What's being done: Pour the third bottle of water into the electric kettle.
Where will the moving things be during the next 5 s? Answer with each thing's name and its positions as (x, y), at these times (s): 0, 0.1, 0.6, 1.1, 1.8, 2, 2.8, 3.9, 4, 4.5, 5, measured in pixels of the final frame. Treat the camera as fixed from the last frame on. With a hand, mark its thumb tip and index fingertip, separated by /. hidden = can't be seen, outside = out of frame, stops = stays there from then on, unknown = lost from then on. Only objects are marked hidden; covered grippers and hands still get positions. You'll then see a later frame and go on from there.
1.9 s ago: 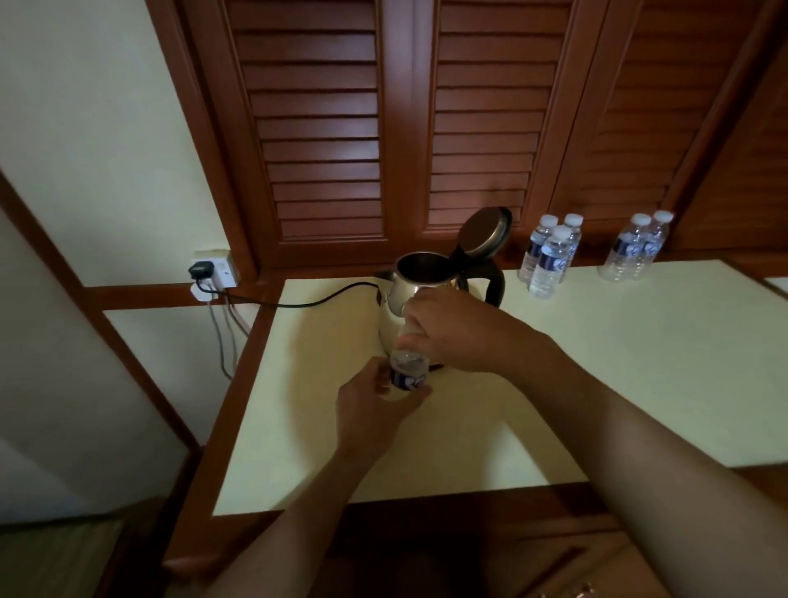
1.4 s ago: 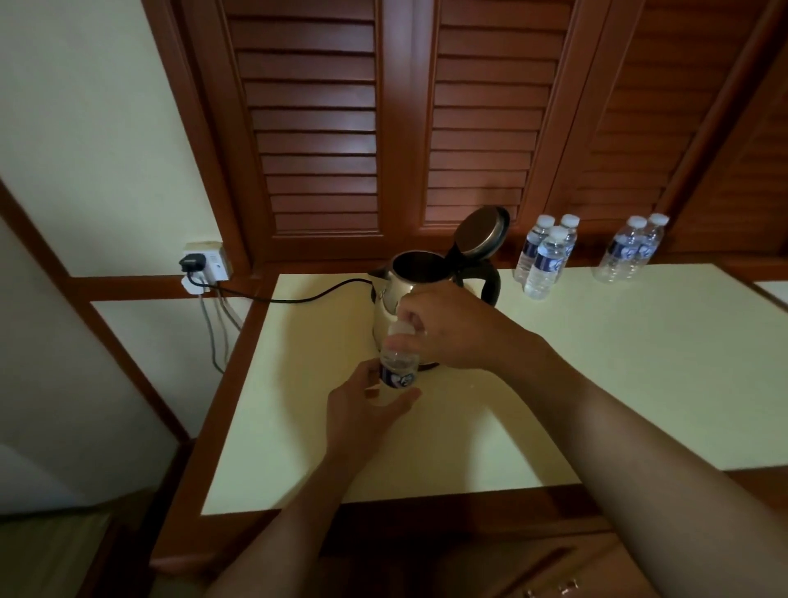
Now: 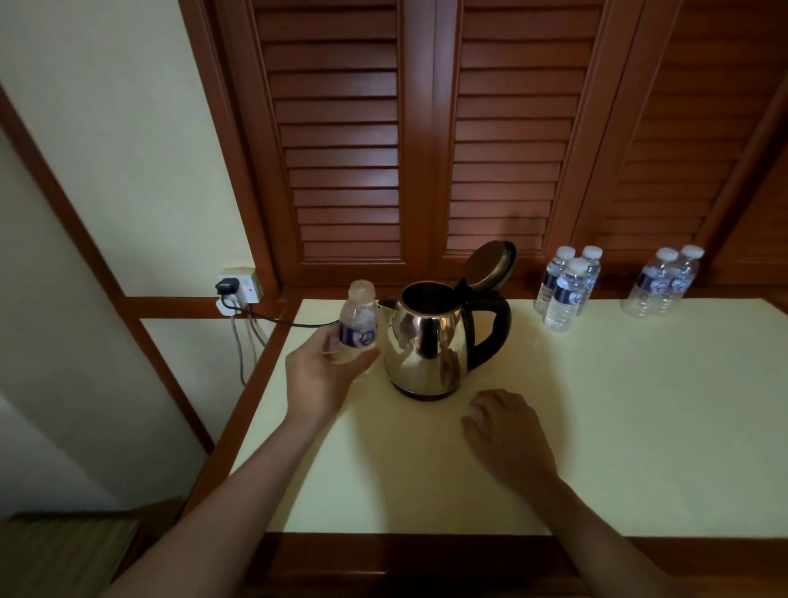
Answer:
small water bottle with blue label: (356, 330) (357, 314) (369, 286) (370, 280) (368, 276) (369, 275) (373, 265) (384, 260) (371, 277) (389, 375) (392, 390)
white bottle cap: (474, 414) (474, 414) (477, 414) (476, 414) (478, 414) (477, 414) (477, 413) (478, 412) (478, 411) (476, 415) (417, 345)
left hand: (376, 354)/(357, 334) (374, 337)/(355, 315) (361, 310)/(355, 280) (352, 296)/(349, 263) (345, 288)/(348, 254) (347, 286)/(349, 252) (351, 277)/(355, 241) (374, 275)/(367, 244) (373, 302)/(353, 270) (403, 400)/(380, 374) (410, 417)/(391, 391)
right hand: (469, 424)/(475, 412) (470, 424)/(476, 412) (469, 424)/(474, 413) (469, 424)/(476, 413) (469, 424)/(476, 414) (469, 424)/(475, 412) (470, 424)/(475, 414) (469, 424)/(475, 413) (470, 424)/(476, 413) (466, 420)/(477, 414) (420, 349)/(417, 326)

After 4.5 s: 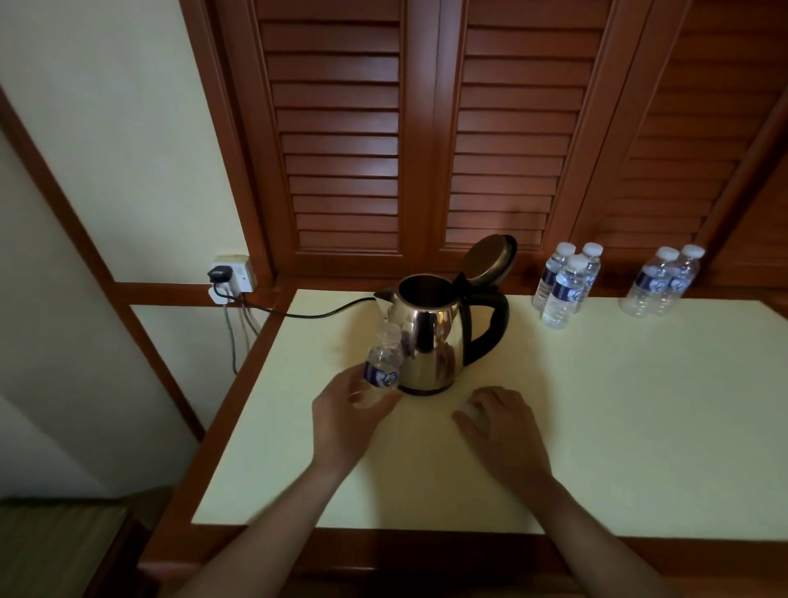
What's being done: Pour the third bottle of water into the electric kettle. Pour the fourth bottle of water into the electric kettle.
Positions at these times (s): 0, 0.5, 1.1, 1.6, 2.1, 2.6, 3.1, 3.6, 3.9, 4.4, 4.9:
small water bottle with blue label: (383, 369) (388, 384) (389, 386) (390, 389) (403, 380) (598, 351) (713, 325) (695, 299) stops
white bottle cap: (470, 412) (414, 339) (386, 349) (380, 348) (405, 339) (607, 309) (734, 294) (714, 268) stops
left hand: (397, 395)/(374, 368) (404, 412)/(385, 385) (401, 414)/(387, 399) (405, 414)/(387, 397) (423, 407)/(402, 404) (581, 398)/(564, 356) (595, 369)/(554, 335) stops
right hand: (460, 416)/(472, 410) (416, 344)/(414, 320) (393, 355)/(371, 345) (364, 342)/(406, 347) (403, 398)/(425, 386) (584, 384)/(611, 356) (693, 344)/(717, 335) (681, 317)/(699, 313) (679, 315)/(695, 309) (648, 317)/(665, 313) (570, 267)/(576, 258)

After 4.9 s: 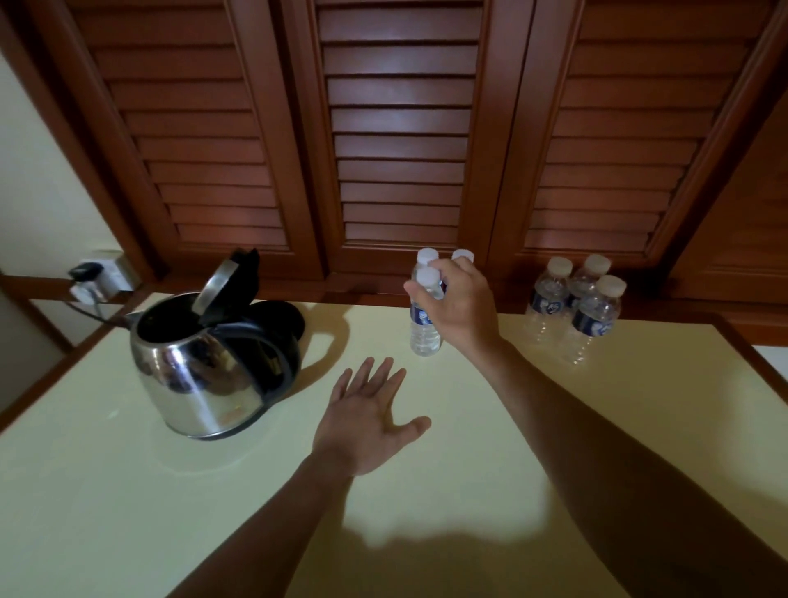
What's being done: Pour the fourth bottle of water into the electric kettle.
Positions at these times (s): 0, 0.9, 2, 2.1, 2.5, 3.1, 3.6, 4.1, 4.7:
small water bottle with blue label: (426, 313) (298, 426) (126, 442) (131, 441) (165, 434) (155, 426) (110, 328) (129, 294) (132, 288)
white bottle cap: (427, 276) (262, 386) (47, 404) (52, 404) (179, 437) (258, 458) (255, 455) stops
left hand: (426, 418)/(402, 365) (308, 464)/(292, 428) (114, 478)/(121, 440) (129, 475)/(117, 440) (127, 475)/(129, 429) (124, 467)/(116, 426) (77, 366)/(61, 326) (82, 326)/(68, 281) (71, 312)/(66, 266)
right hand: (411, 284)/(431, 270) (223, 390)/(270, 383) (4, 418)/(62, 414) (17, 419)/(54, 407) (161, 448)/(177, 429) (236, 464)/(264, 444) (237, 465)/(258, 450) stops

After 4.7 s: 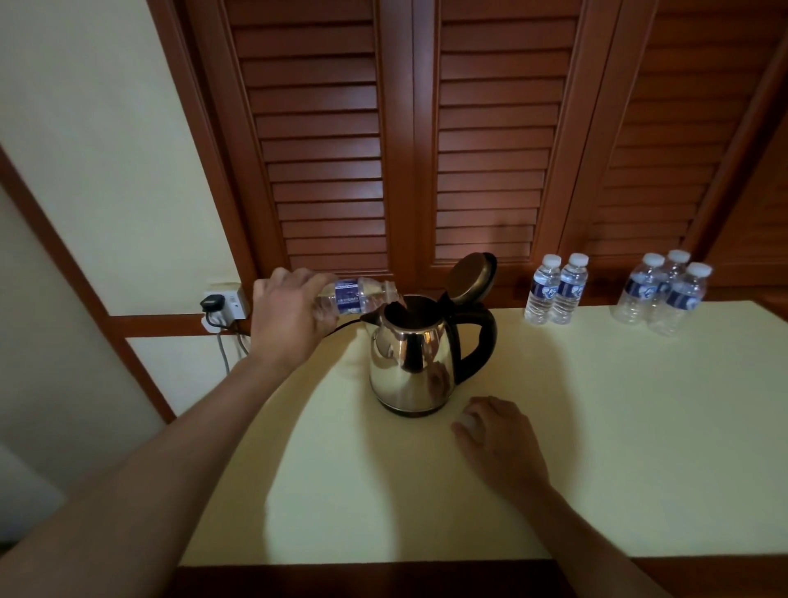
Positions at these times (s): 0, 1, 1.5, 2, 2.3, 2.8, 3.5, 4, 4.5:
small water bottle with blue label: (350, 297) (354, 285) (355, 281) (362, 282) (375, 289) (354, 318) (374, 403) stops
white bottle cap: (467, 422) (468, 420) (467, 421) (467, 420) (467, 421) (466, 421) (465, 422) (385, 363) (374, 370)
left hand: (332, 314)/(331, 278) (331, 298)/(335, 261) (331, 294)/(337, 253) (335, 286)/(348, 254) (344, 288)/(367, 260) (363, 340)/(339, 308) (393, 428)/(366, 401) (392, 435)/(374, 413) (392, 435)/(377, 410)
right hand: (458, 430)/(467, 420) (459, 430)/(467, 420) (459, 429)/(467, 420) (458, 429)/(467, 419) (459, 429)/(466, 419) (458, 429)/(467, 418) (456, 427)/(469, 416) (383, 368)/(385, 348) (387, 373)/(357, 366)

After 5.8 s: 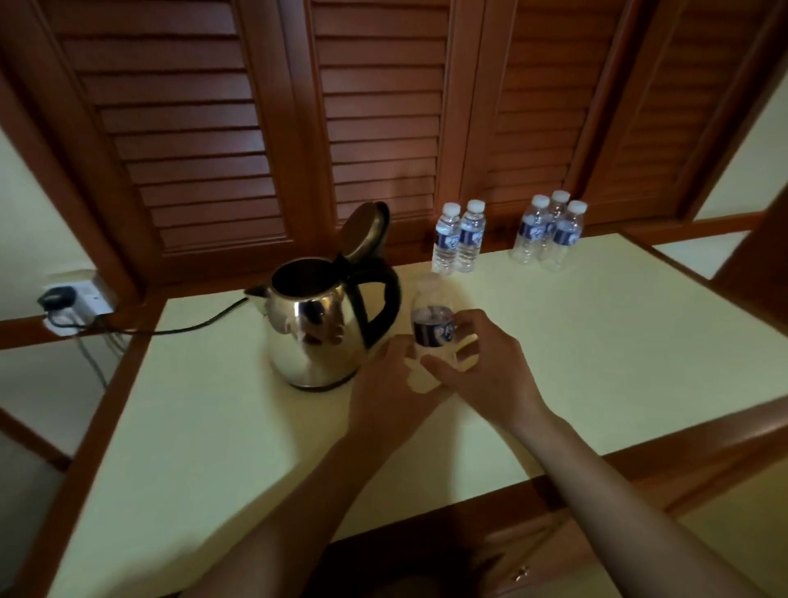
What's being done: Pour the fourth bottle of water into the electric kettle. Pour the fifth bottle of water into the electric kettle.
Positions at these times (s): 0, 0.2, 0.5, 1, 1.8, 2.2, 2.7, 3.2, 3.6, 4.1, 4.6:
small water bottle with blue label: (432, 330) (507, 302) (551, 275) (546, 247) stops
small water bottle with blue label: (469, 237) (469, 237) (469, 237) (469, 237) (469, 237) (470, 238) (488, 268) (416, 361) (305, 400) (287, 401) (290, 392)
white bottle cap: (428, 284) (512, 259) (566, 240) (559, 217) stops
white bottle cap: (475, 206) (475, 206) (475, 206) (475, 206) (475, 206) (476, 206) (495, 234) (425, 319) (286, 364) (260, 362) (269, 341)
left hand: (456, 377)/(422, 348) (511, 356)/(473, 305) (496, 317)/(455, 293) (494, 315)/(452, 292) (493, 314)/(453, 291) (493, 314)/(451, 291) (497, 309)/(460, 279) (441, 379)/(416, 356) (329, 425)/(298, 400) (307, 423)/(280, 393) (304, 421)/(276, 394)
right hand: (424, 358)/(448, 326) (500, 323)/(523, 297) (544, 291)/(566, 275) (543, 261)/(564, 260) (507, 246)/(522, 245) (471, 209)/(477, 198) (488, 239)/(496, 233) (414, 328)/(428, 319) (259, 373)/(298, 369) (219, 384)/(279, 359) (260, 354)/(253, 327)

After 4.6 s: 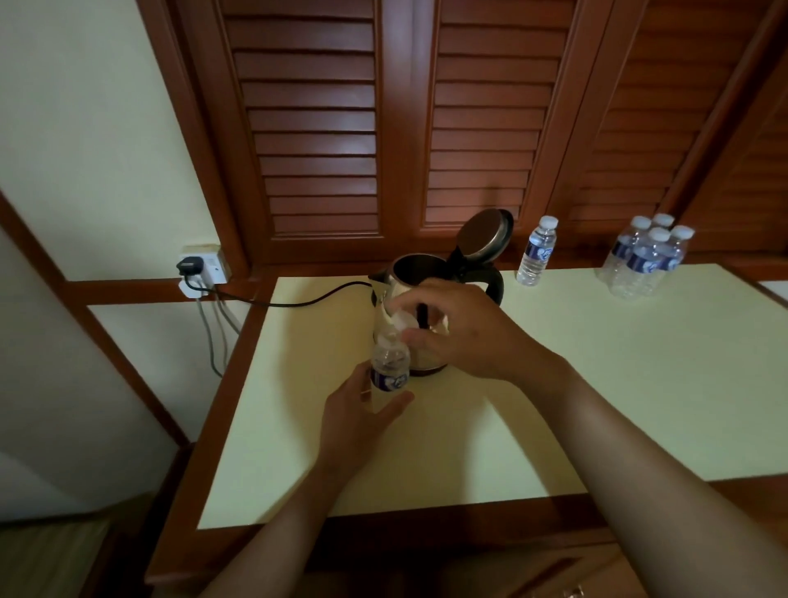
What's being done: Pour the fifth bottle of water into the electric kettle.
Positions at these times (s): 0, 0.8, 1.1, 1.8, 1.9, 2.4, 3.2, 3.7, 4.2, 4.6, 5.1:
small water bottle with blue label: (390, 372) (385, 370) (370, 348) (350, 264) (352, 262) (355, 262) (357, 259) (358, 255) (361, 254) (364, 249) (382, 231)
white bottle cap: (404, 321) (473, 383) stops
left hand: (410, 398)/(387, 370) (406, 394)/(380, 369) (392, 372)/(366, 353) (348, 287)/(333, 253) (347, 284)/(336, 251) (342, 285)/(333, 246) (340, 280)/(338, 239) (339, 275)/(340, 234) (339, 268)/(345, 233) (340, 259)/(346, 221) (354, 229)/(370, 192)
right hand: (399, 331)/(391, 307) (463, 389)/(474, 374) stops

